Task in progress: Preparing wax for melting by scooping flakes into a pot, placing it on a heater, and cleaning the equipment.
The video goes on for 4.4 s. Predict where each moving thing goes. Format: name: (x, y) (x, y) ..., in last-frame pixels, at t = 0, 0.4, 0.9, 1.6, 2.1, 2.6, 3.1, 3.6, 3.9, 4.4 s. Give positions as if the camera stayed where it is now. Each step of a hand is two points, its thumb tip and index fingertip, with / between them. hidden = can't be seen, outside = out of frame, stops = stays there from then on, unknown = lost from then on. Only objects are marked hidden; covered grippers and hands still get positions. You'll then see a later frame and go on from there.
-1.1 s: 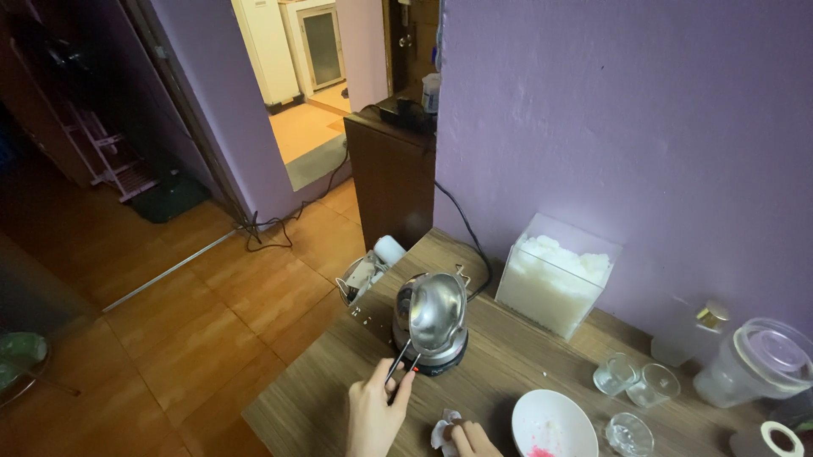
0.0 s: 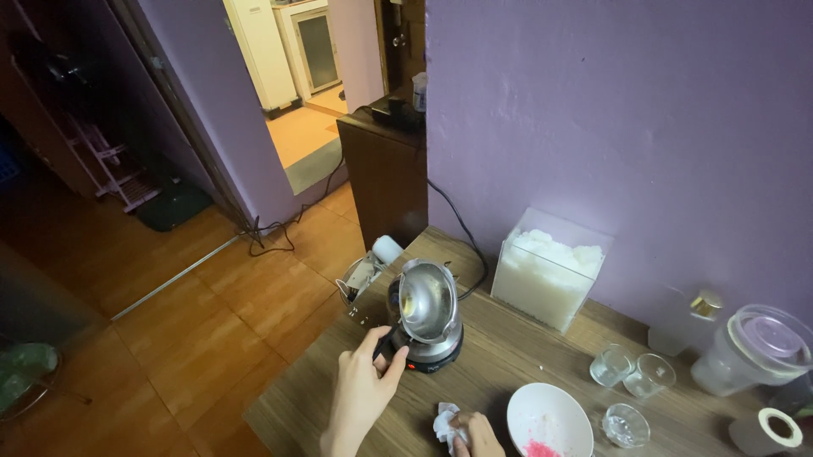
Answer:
crumpled white tissue: (447, 427) (445, 427) (442, 423) (437, 425) (429, 438) (444, 385) (445, 376) stops
left hand: (404, 351)/(394, 334) (407, 353)/(396, 324) (409, 354)/(401, 326) (396, 349)/(395, 329) (397, 352)/(397, 334) (393, 353)/(393, 337) (373, 362)/(377, 348) stops
right hand: (455, 435)/(453, 425) (452, 436)/(452, 427) (455, 432)/(449, 425) (451, 439)/(448, 434) (434, 447)/(429, 410) (422, 380)/(450, 380) (425, 375)/(455, 378) (421, 375)/(456, 380) (433, 376)/(452, 379) (432, 376)/(453, 378)

